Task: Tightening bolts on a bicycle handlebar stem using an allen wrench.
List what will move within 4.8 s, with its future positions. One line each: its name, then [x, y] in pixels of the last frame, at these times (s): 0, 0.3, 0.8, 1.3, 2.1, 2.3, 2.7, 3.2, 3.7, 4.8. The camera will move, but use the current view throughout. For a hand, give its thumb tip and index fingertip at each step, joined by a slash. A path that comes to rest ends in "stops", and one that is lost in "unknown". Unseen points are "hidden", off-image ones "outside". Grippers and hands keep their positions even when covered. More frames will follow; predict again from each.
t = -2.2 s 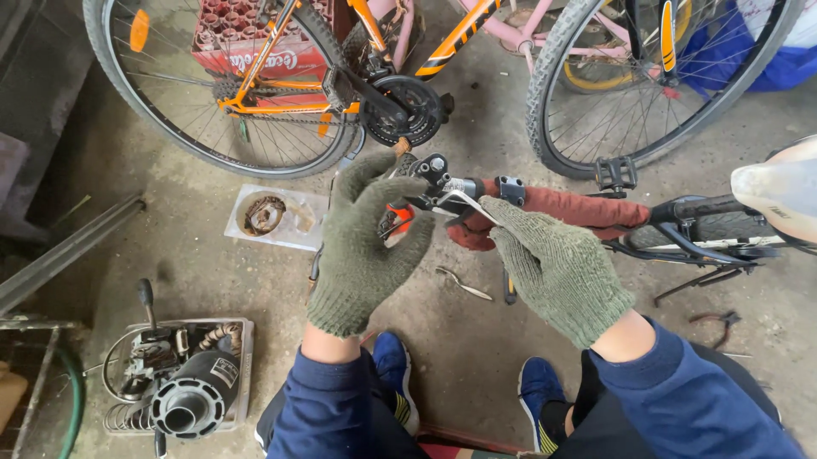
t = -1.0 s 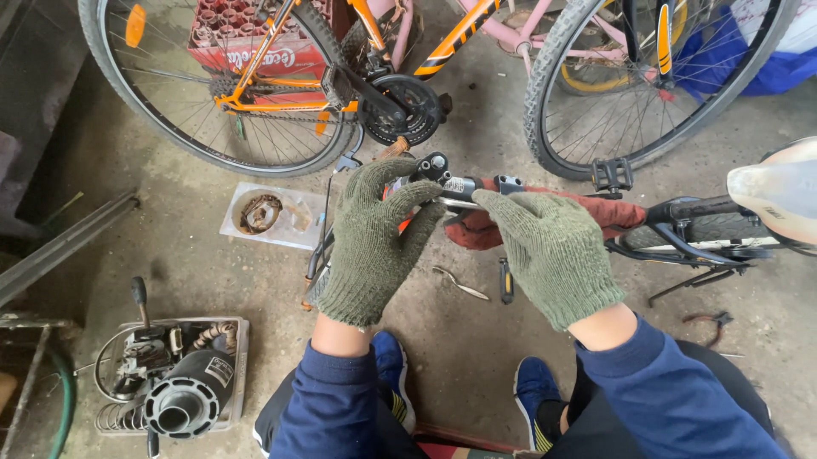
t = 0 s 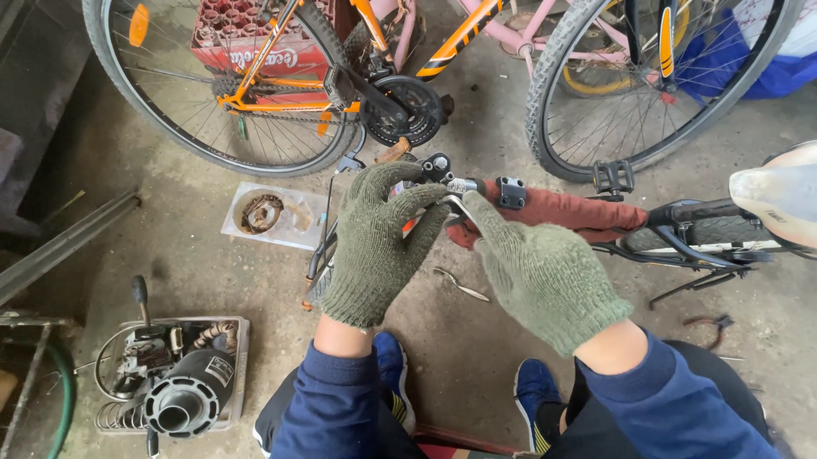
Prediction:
silver allen wrench: [483, 235] [468, 269] [423, 272] [375, 218] [392, 128] [405, 122] [414, 114] [488, 170] [481, 262] [388, 134]
left hand: [441, 215]/[441, 188] [438, 217]/[441, 189] [442, 222]/[447, 189] [441, 219]/[437, 184] [443, 205]/[441, 190] [445, 204]/[439, 186] [445, 210]/[432, 185] [446, 204]/[440, 185] [441, 218]/[442, 187] [451, 228]/[439, 190]
right hand: [492, 256]/[473, 200] [466, 279]/[446, 250] [438, 276]/[411, 248] [434, 208]/[430, 184] [448, 200]/[444, 160] [445, 198]/[444, 163] [451, 203]/[442, 175] [473, 194]/[467, 172] [484, 265]/[456, 213] [456, 253]/[411, 191]

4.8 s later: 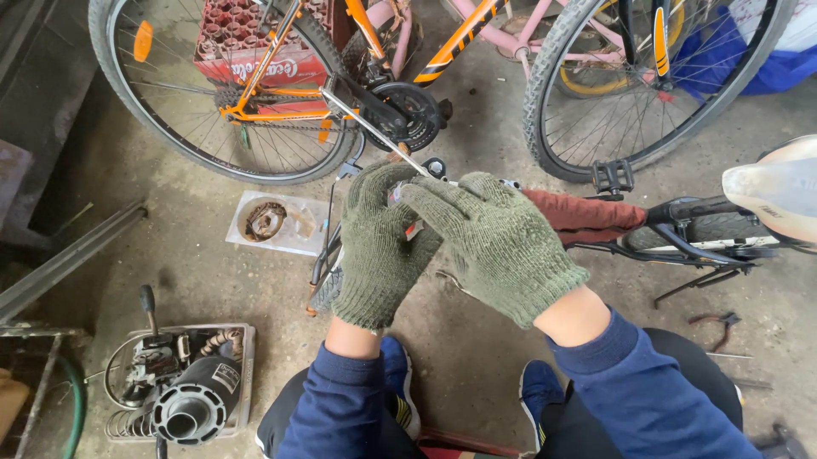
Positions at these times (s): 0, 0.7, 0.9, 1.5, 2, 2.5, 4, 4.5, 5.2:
silver allen wrench: [380, 136] [395, 122] [467, 146] [442, 267] [380, 203] [502, 215] [491, 233] [385, 218] [481, 242]
left hand: [445, 227]/[432, 189] [441, 219]/[430, 184] [443, 210]/[441, 189] [436, 213]/[436, 187] [440, 214]/[435, 186] [437, 213]/[437, 187] [440, 209]/[401, 148] [427, 207]/[399, 156] [377, 189]/[376, 161]
right hand: [450, 251]/[403, 191] [442, 219]/[404, 178] [466, 203]/[445, 164] [465, 294]/[442, 207] [417, 263]/[371, 206] [517, 234]/[485, 200] [513, 246]/[494, 191] [488, 263]/[456, 198] [495, 265]/[474, 184]

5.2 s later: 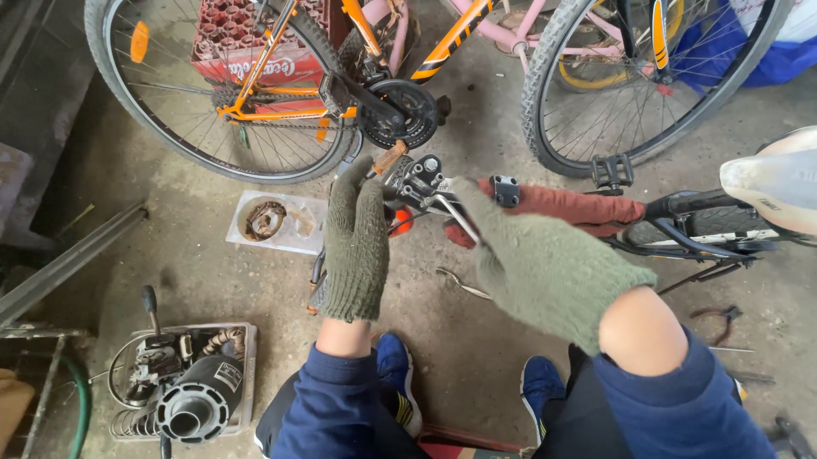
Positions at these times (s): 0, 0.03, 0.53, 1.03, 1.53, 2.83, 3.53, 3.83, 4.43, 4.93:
silver allen wrench: [476, 240] [471, 247] [377, 237] [486, 200] [411, 269] [417, 269] [368, 184] [371, 148] [481, 237] [420, 275]
left hand: [371, 189]/[370, 160] [374, 190]/[372, 163] [383, 195]/[389, 175] [405, 207]/[395, 180] [381, 203]/[398, 182] [401, 207]/[395, 183] [397, 198]/[399, 194] [392, 196]/[396, 197] [387, 194]/[403, 184] [391, 200]/[401, 180]
right hand: [490, 262]/[469, 182] [484, 269]/[458, 187] [445, 270]/[413, 192] [468, 225]/[444, 152] [489, 290]/[454, 252] [455, 273]/[432, 193] [433, 251]/[391, 189] [433, 248]/[403, 191] [470, 253]/[462, 177] [433, 299]/[396, 236]

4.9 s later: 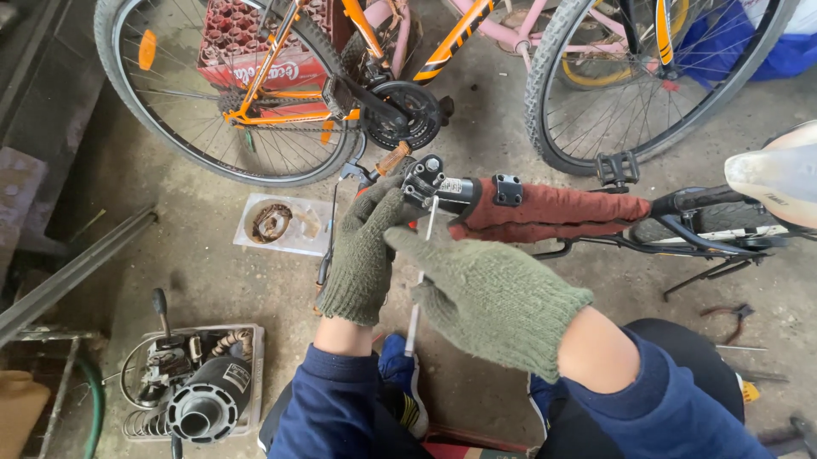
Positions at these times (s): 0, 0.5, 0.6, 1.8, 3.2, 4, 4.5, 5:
silver allen wrench: [421, 273] [374, 241] [372, 238] [354, 223] [465, 252] [361, 226] [365, 181] [436, 119]
left hand: [393, 198]/[402, 179] [411, 199]/[418, 170] [398, 197]/[404, 177] [410, 206]/[411, 183] [415, 190]/[409, 171] [421, 207]/[415, 178] [430, 205]/[419, 201] [429, 194]/[416, 175]
right hand: [435, 297]/[397, 235] [409, 292]/[365, 237] [407, 290]/[366, 234] [423, 211]/[414, 171] [440, 263]/[484, 278] [394, 252]/[399, 219] [399, 189]/[408, 153] [426, 164]/[431, 151]

